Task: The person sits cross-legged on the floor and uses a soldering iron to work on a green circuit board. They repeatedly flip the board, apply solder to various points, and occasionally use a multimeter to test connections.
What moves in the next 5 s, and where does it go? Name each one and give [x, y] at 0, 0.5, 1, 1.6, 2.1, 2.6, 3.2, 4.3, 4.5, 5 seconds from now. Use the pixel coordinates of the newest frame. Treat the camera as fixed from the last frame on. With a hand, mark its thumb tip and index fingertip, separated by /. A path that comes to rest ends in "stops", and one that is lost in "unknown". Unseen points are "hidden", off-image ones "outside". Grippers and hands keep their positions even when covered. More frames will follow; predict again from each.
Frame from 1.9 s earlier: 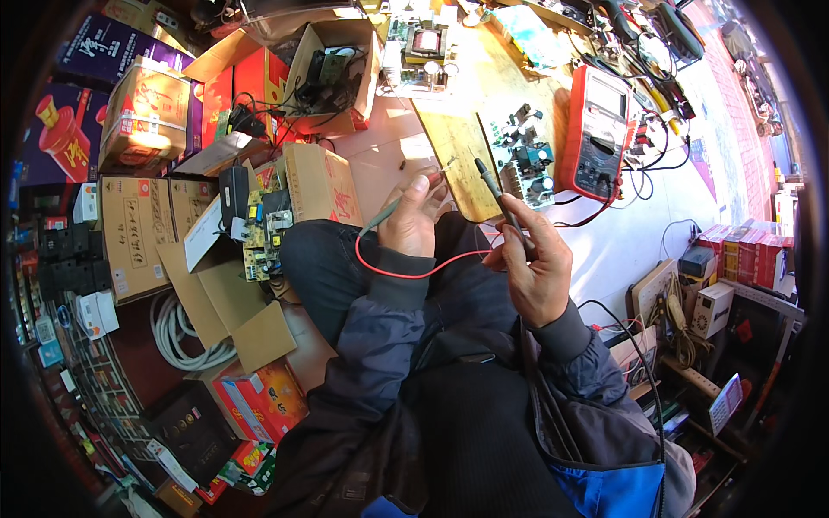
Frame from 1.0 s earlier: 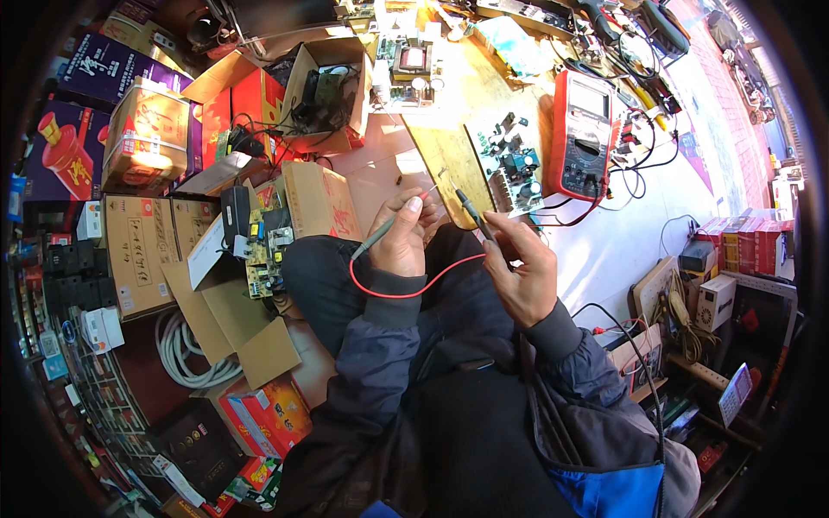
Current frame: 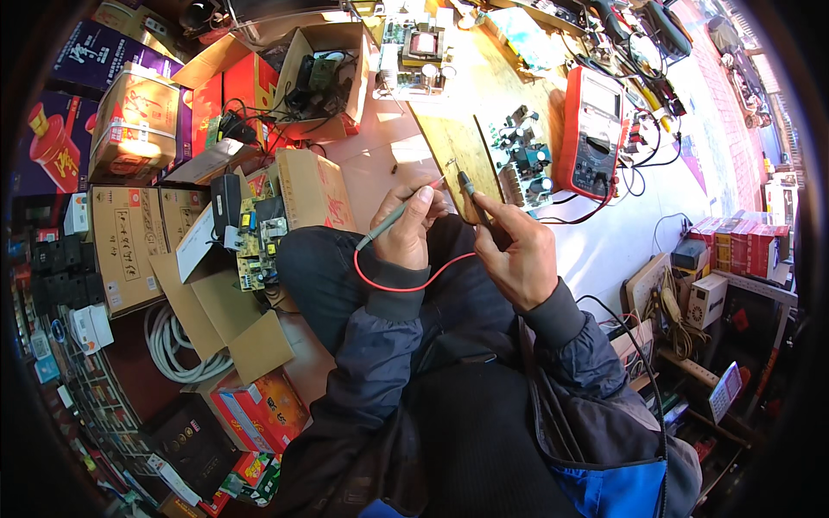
grey multimeter probe with red lead: [387, 219] [389, 212] [390, 213] [396, 257] [511, 304] [701, 211] hidden hidden hidden hidden
black multimeter probe: [474, 199] [473, 198] [474, 198] [500, 236] [519, 262] [711, 196] [590, 52] hidden hidden hidden
right hand: [487, 232]/[481, 198] [488, 230]/[482, 196] [489, 229]/[483, 196] [507, 281]/[503, 235] [502, 328]/[510, 275] [690, 232]/[702, 207] [589, 63]/[591, 43] [540, 342]/[537, 343] [540, 290]/[538, 285] [527, 237]/[531, 232]

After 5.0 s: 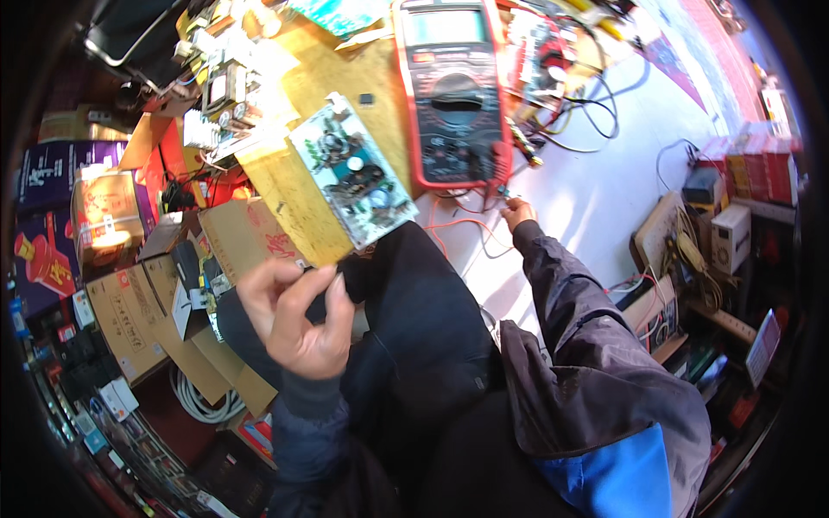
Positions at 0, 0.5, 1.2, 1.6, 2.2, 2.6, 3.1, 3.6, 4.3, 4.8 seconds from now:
green circuit board: [352, 171] [352, 171] [352, 171] [352, 171] [352, 171] [352, 171] [350, 164] [320, 175] [297, 190] [295, 187]
green soldering iron: [504, 193] hidden hidden [515, 215] [618, 470] [539, 425] [489, 337] [453, 368] [388, 401] [385, 363]
left hand: [333, 282]/[328, 272] [230, 350]/[230, 349] [230, 337]/[229, 339] [234, 319]/[235, 322] [371, 242]/[361, 230] [376, 213]/[369, 209] [376, 217]/[371, 214] [368, 224]/[357, 222] [353, 225]/[340, 225] [351, 225]/[342, 226]
right hand: [502, 212]/[507, 205] [505, 196]/[511, 189] [509, 204]/[515, 195] [521, 234]/[526, 223] [569, 271]/[585, 258] [439, 254]/[447, 251] [419, 226]/[419, 205] [396, 231]/[393, 208] [379, 252]/[370, 225] [375, 247]/[370, 215]

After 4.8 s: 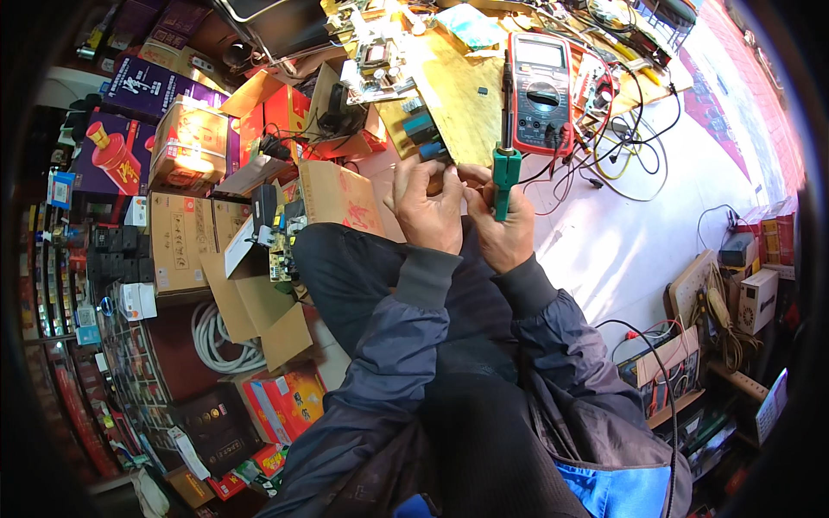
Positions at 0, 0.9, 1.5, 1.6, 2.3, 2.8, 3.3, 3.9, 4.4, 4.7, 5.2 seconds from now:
green circuit board: [426, 128] [442, 122] [427, 123] [426, 123] [437, 117] [451, 123] [450, 120] stops
green soldering iron: [506, 167] [514, 182] [543, 165] [526, 131] [501, 126] [519, 146] [516, 141] [511, 140] [527, 163] [545, 195] [631, 155]
left hand: [454, 172]/[447, 171] [448, 167]/[441, 164] [446, 162]/[442, 163] [446, 161]/[441, 163] [449, 161]/[445, 159] [453, 164]/[450, 162] [452, 158]/[458, 154] [445, 158]/[449, 152] [445, 157]/[446, 150] [440, 156]/[444, 143] [438, 155]/[443, 146]
right hand: [467, 194]/[470, 168] [482, 208]/[483, 190] [503, 195]/[506, 171] [490, 167]/[493, 136] [472, 153]/[478, 139] [476, 172]/[490, 176] [474, 170]/[493, 181] [479, 174]/[500, 188] [494, 199]/[505, 199] [531, 237]/[546, 221] [655, 227]/[650, 174]

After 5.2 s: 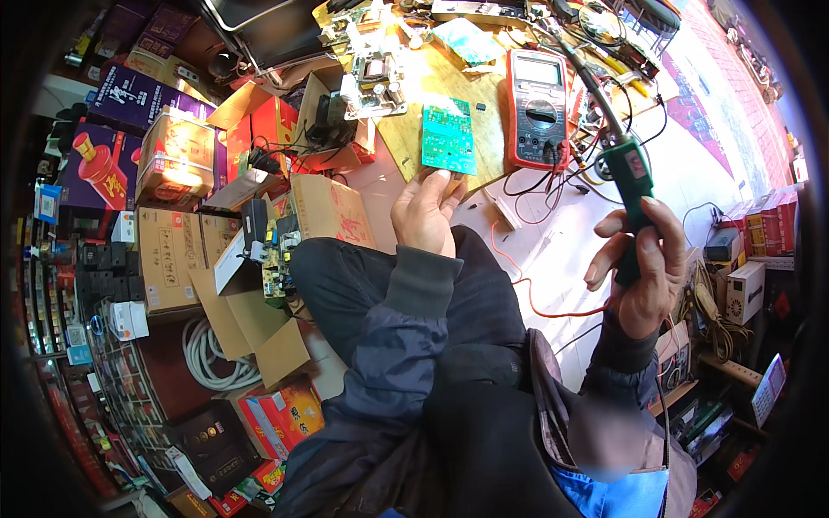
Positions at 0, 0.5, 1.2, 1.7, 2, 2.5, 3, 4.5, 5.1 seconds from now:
green soldering iron: [628, 172] [615, 189] [579, 201] [543, 196] [540, 195] [538, 191] [537, 192] [583, 196] [585, 195]
left hand: [439, 171]/[443, 162] [439, 168]/[444, 158] [445, 167]/[449, 157] [444, 168]/[449, 159] [443, 169]/[448, 156] [444, 168]/[448, 157] [445, 169]/[450, 160] [445, 190]/[444, 177] [443, 204]/[443, 199]
right hand: [650, 237]/[645, 189] [633, 287]/[642, 202] [600, 206]/[603, 195] [561, 206]/[566, 185] [554, 207]/[561, 188] [552, 201]/[559, 181] [551, 201]/[558, 182] [606, 210]/[610, 191] [604, 211]/[611, 193]

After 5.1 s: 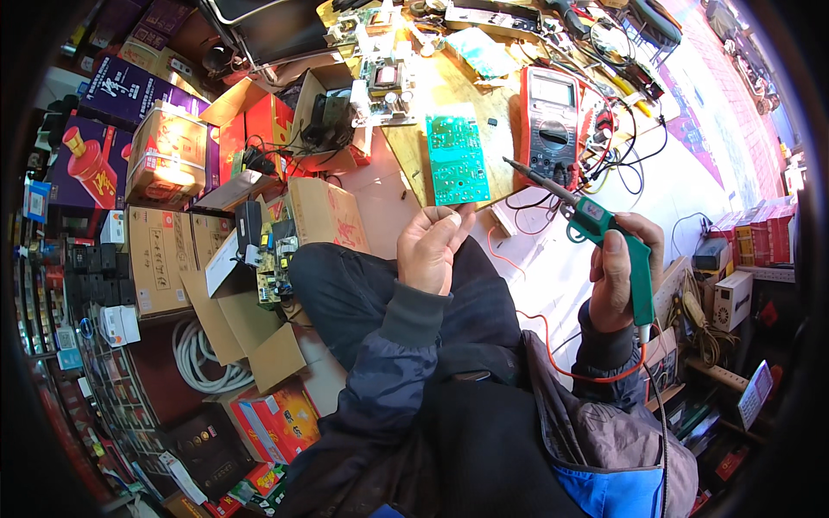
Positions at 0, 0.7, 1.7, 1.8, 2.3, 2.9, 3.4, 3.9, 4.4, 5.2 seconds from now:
green soldering iron: [595, 220] [600, 218] [623, 226] [627, 224] [628, 222] [629, 224] [618, 210] [587, 193] [597, 180] [585, 175]
left hand: [452, 219]/[452, 213] [438, 232]/[442, 230] [443, 87]/[434, 84] [462, 95]/[454, 96] [470, 112]/[463, 109] [488, 102]/[484, 98] [395, 103]/[396, 101] [416, 175]/[411, 172] [420, 191]/[421, 202] [407, 167]/[405, 167]
right hand: [612, 237]/[619, 219] [619, 239]/[627, 217] [637, 245]/[647, 229] [640, 245]/[649, 229] [640, 243]/[649, 229] [637, 245]/[648, 232] [626, 235]/[640, 215] [585, 226]/[614, 197] [589, 217]/[622, 188] [578, 248]/[595, 181]

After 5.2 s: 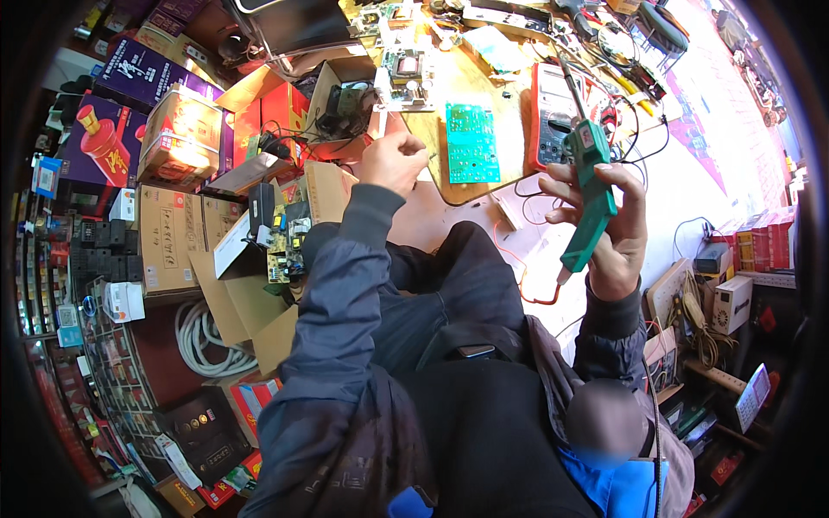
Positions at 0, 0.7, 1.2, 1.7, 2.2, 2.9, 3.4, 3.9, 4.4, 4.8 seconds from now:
green circuit board: [473, 142] [473, 142] [473, 142] [474, 140] [479, 129] [480, 128] [464, 130] [423, 135] [448, 127] [472, 126]
green soldering iron: [589, 155] [555, 148] [547, 160] [508, 163] [518, 151] [578, 128] [556, 127] [515, 123] [532, 126] [555, 129]
left hand: [424, 151]/[421, 152] [418, 160]/[419, 158] [419, 179]/[423, 174] [416, 183]/[419, 179] [425, 185]/[425, 180] [442, 158]/[443, 151] [428, 155]/[424, 148] [401, 167]/[395, 158] [428, 131]/[421, 123] [455, 121]/[453, 117]
right hand: [583, 223]/[598, 161] [559, 198]/[566, 165] [512, 186]/[530, 176] [494, 183]/[508, 158] [495, 160]/[515, 147] [537, 127]/[549, 124] [517, 131]/[532, 129] [478, 133]/[492, 131] [494, 132]/[508, 129] [511, 133]/[528, 130]

